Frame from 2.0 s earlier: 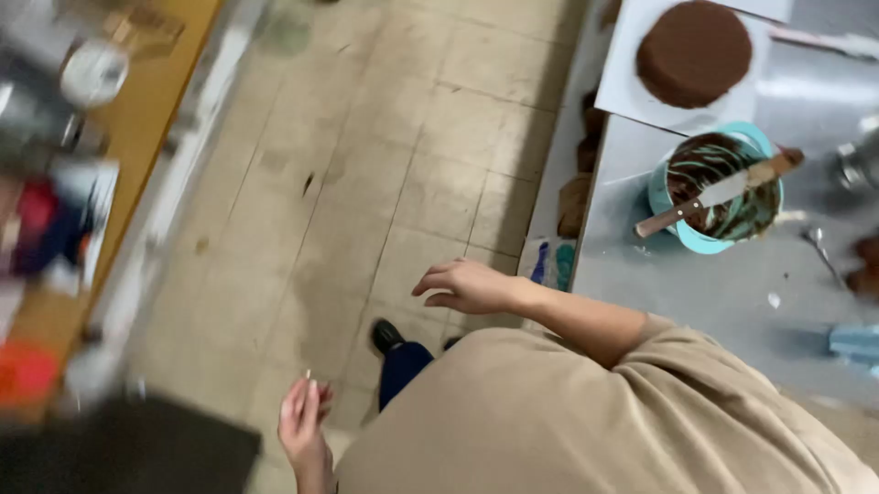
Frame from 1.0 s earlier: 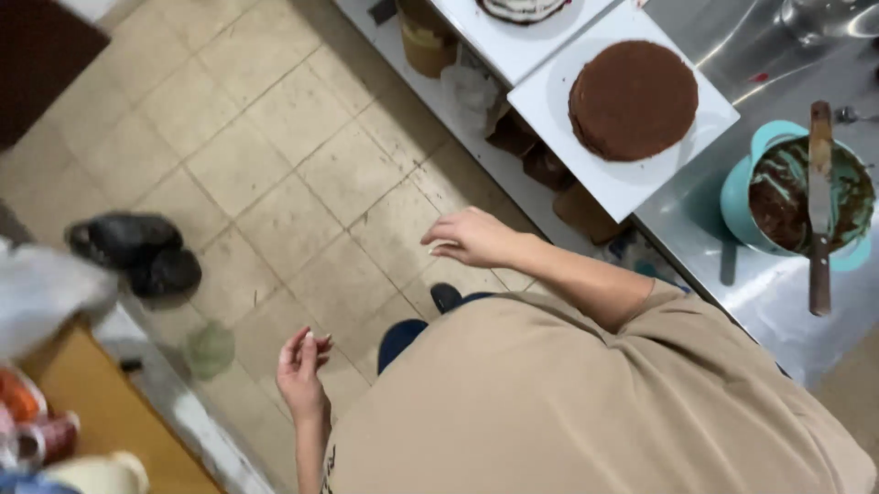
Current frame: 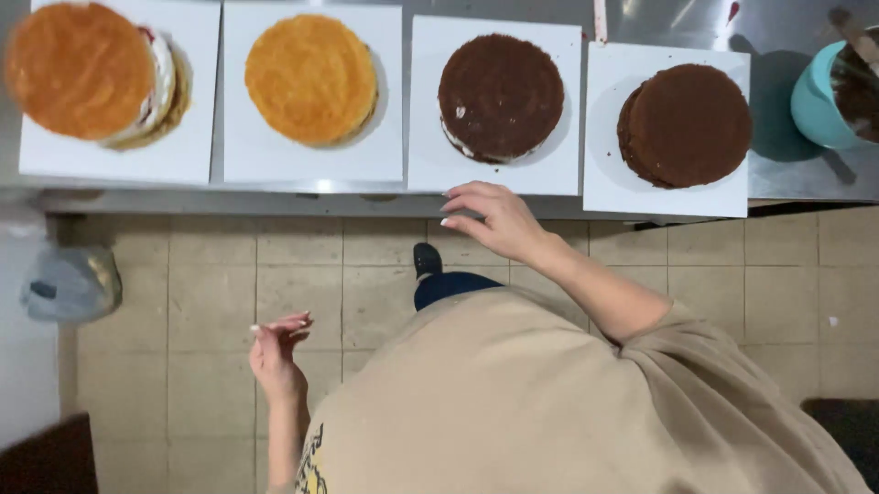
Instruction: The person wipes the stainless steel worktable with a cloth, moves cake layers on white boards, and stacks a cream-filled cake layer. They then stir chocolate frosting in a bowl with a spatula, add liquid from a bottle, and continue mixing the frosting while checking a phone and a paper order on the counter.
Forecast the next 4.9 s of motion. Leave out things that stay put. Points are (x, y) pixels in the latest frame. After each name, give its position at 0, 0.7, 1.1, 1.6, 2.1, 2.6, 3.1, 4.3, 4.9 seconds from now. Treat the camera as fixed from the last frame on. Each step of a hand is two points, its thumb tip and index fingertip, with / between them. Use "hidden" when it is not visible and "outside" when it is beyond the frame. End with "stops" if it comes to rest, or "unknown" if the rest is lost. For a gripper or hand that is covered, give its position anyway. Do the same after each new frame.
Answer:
left hand: (255, 328)/(294, 329) (439, 169)/(460, 110) (463, 164)/(486, 109) (503, 137)/(516, 88) (508, 132)/(513, 94) (515, 116)/(519, 77) (479, 160)/(483, 120) (640, 173)/(668, 135) (594, 146)/(619, 105)
right hand: (449, 226)/(449, 212) (485, 167)/(532, 124) (484, 168)/(525, 118) (499, 151)/(535, 101) (502, 134)/(532, 95) (508, 120)/(535, 80) (490, 175)/(511, 133) (658, 189)/(702, 154) (664, 154)/(701, 121)

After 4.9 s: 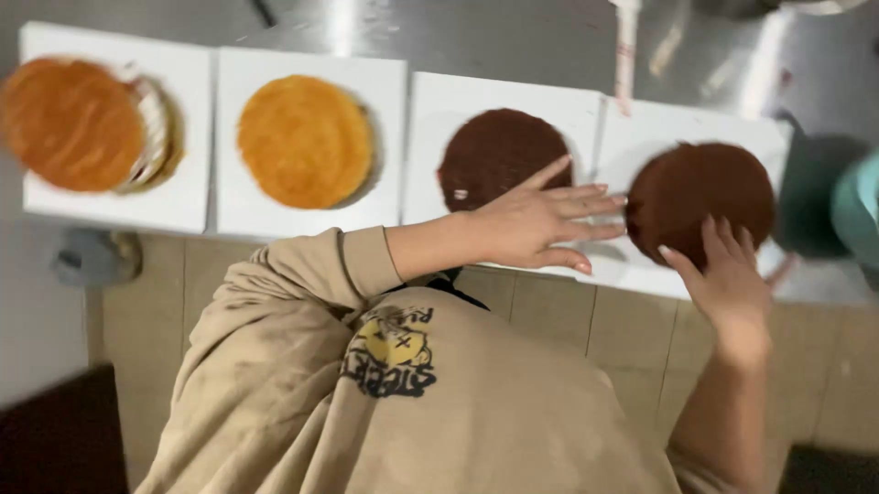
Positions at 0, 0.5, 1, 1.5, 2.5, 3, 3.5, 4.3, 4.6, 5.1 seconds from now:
black-handled metal spoon: (262, 11) (262, 11) (262, 11) outside outside hidden hidden hidden hidden outside
left hand: (580, 273)/(614, 228) (290, 254)/(287, 214) (23, 240)/(29, 212) outside outside outside outside outside outside unknown
right hand: (666, 253)/(713, 218) (543, 126)/(562, 98) (267, 11)/outside outside outside unknown

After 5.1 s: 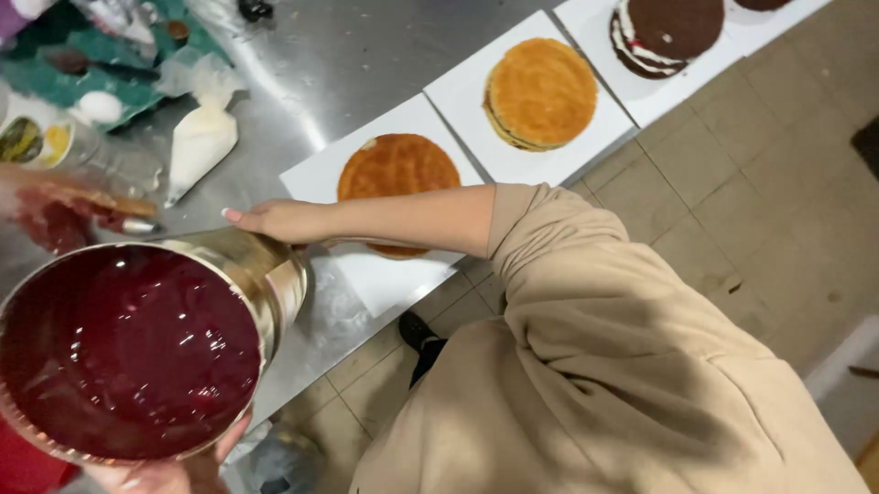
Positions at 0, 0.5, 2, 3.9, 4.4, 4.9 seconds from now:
large gold can of red fruit filling: (151, 343) (492, 188) outside outside stops
right hand: (229, 213)/(242, 235) (651, 140)/(589, 172) outside unknown

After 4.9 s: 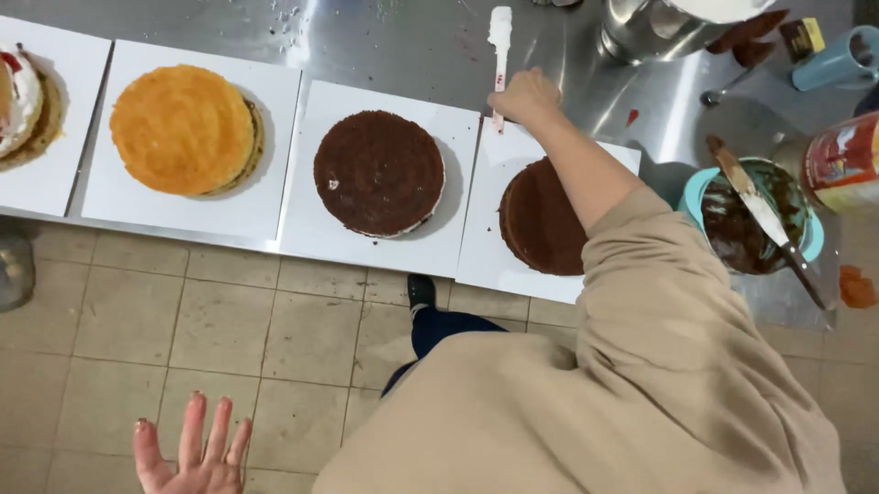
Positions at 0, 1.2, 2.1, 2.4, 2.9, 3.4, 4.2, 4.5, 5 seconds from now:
white silicone spatula: (500, 66) (527, 37) stops
beige cleaning cloth: hidden outside (438, 67) (354, 47) (422, 16) (480, 19) (375, 17) (348, 15) (354, 17)
left hand: (149, 471)/(144, 418) (108, 351)/(159, 294) (67, 354)/(142, 295) (41, 376)/(115, 316) (35, 389)/(109, 322) (39, 339)/(120, 286) (42, 376)/(112, 312) (22, 364)/(97, 299) outside
right hand: (496, 98)/(517, 88) outside (444, 94)/(445, 44) (364, 78)/(371, 30) outside (465, 23)/outside (382, 12)/outside (374, 25)/outside (352, 31)/outside

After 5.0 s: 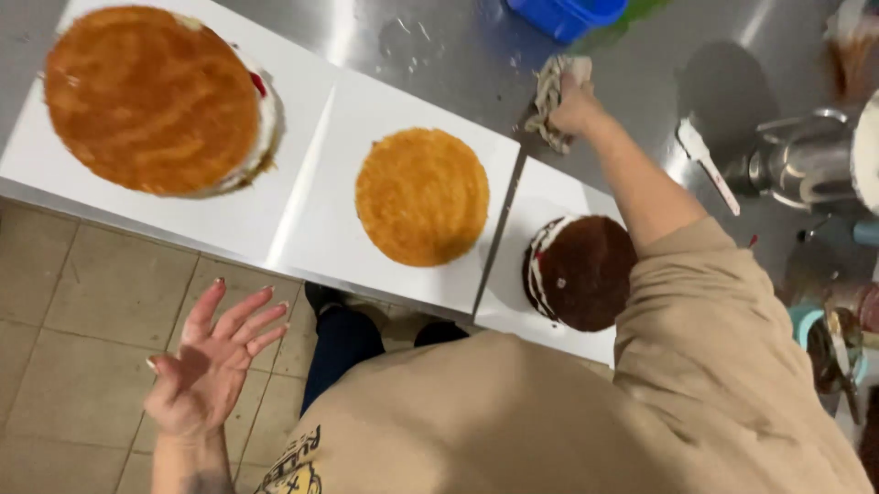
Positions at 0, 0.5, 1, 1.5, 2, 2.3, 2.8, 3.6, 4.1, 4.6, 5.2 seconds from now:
beige cleaning cloth: (556, 99) (504, 81) (421, 48) outside (497, 36) (466, 9) outside outside outside (451, 16) outside
left hand: (153, 360)/(223, 284) outside/(55, 239) outside/(21, 246) outside outside/(45, 271) outside/(21, 218) outside outside outside outside outside
right hand: (553, 114)/(568, 64) (497, 99)/(516, 48) (411, 71)/(438, 15) outside (500, 53)/(517, 34) (471, 13)/(487, 11) outside outside (304, 22)/(289, 9) (448, 18)/outside (341, 6)/outside

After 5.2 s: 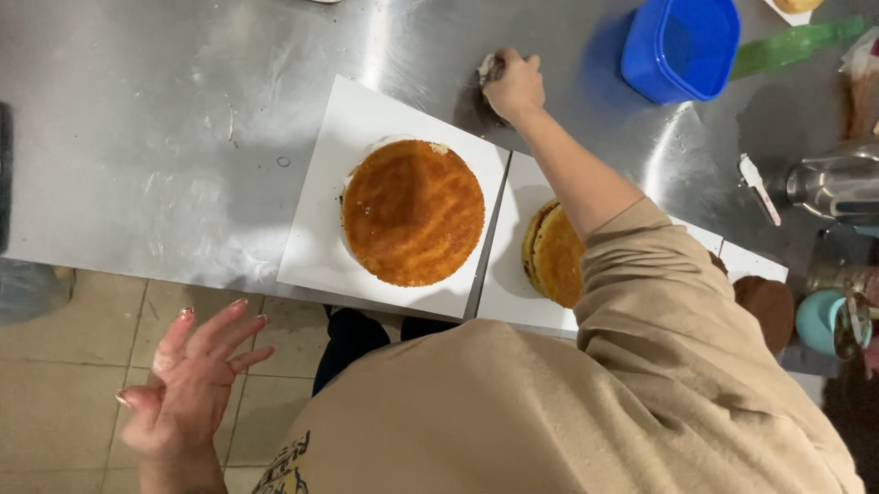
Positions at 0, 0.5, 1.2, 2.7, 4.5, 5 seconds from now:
beige cleaning cloth: (493, 80) (554, 105) (432, 28) (370, 55) hidden hidden
left hand: (122, 387)/(185, 315) (146, 374)/(213, 302) (138, 388)/(200, 313) (93, 452)/(156, 357) (203, 374)/(250, 311) (302, 439)/(353, 417)
right hand: (493, 87)/(500, 58) (561, 97)/(557, 66) (451, 46)/(433, 6) (391, 44)/(357, 29) (716, 224)/(726, 209) (555, 407)/(548, 384)

